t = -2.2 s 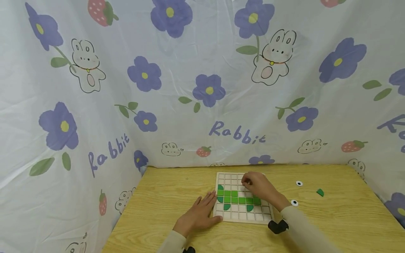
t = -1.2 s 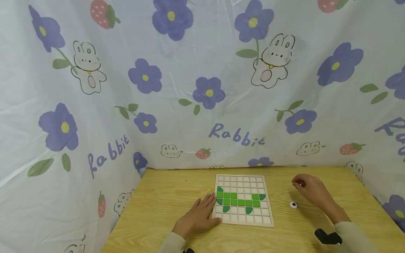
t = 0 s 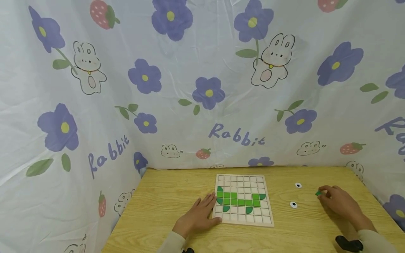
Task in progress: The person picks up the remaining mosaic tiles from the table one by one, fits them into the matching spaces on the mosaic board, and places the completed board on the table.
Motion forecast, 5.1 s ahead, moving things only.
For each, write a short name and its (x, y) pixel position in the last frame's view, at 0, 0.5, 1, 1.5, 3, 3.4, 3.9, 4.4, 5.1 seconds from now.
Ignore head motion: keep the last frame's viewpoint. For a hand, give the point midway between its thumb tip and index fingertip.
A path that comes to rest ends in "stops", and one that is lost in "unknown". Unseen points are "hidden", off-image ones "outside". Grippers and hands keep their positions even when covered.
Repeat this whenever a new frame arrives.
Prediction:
dark green quarter-circle tile: (319, 193) (320, 194) (320, 194) (314, 191) (269, 196) (265, 200) (263, 203) stops
right hand: (311, 191) (311, 193) (311, 192) (305, 188) (262, 193) (258, 197) (256, 199) (256, 200) (268, 194)

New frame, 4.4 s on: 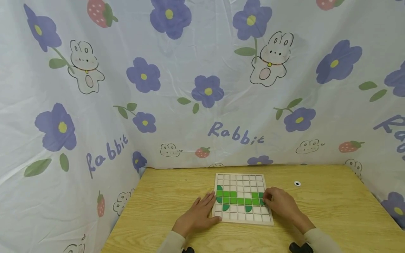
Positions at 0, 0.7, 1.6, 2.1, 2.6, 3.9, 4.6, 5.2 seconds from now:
white round eye tile: hidden hidden (293, 203) (294, 203) (294, 203) (258, 189) (242, 193) (241, 194)
right hand: (256, 199) (267, 193) (283, 202) (283, 203) (283, 203) (248, 188) (233, 193) (232, 193)

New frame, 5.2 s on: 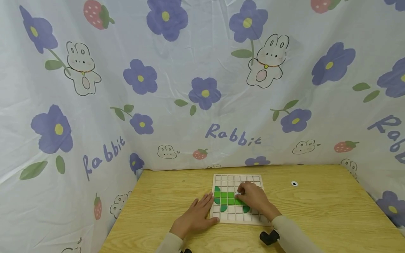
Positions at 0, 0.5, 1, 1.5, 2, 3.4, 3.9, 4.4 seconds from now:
white round eye tile: (294, 183) (294, 183) (294, 183) hidden hidden (293, 184) (291, 185) (278, 183)
right hand: (230, 194) (234, 191) (244, 185) (261, 180) (274, 177) (285, 184) (282, 185) (270, 184)

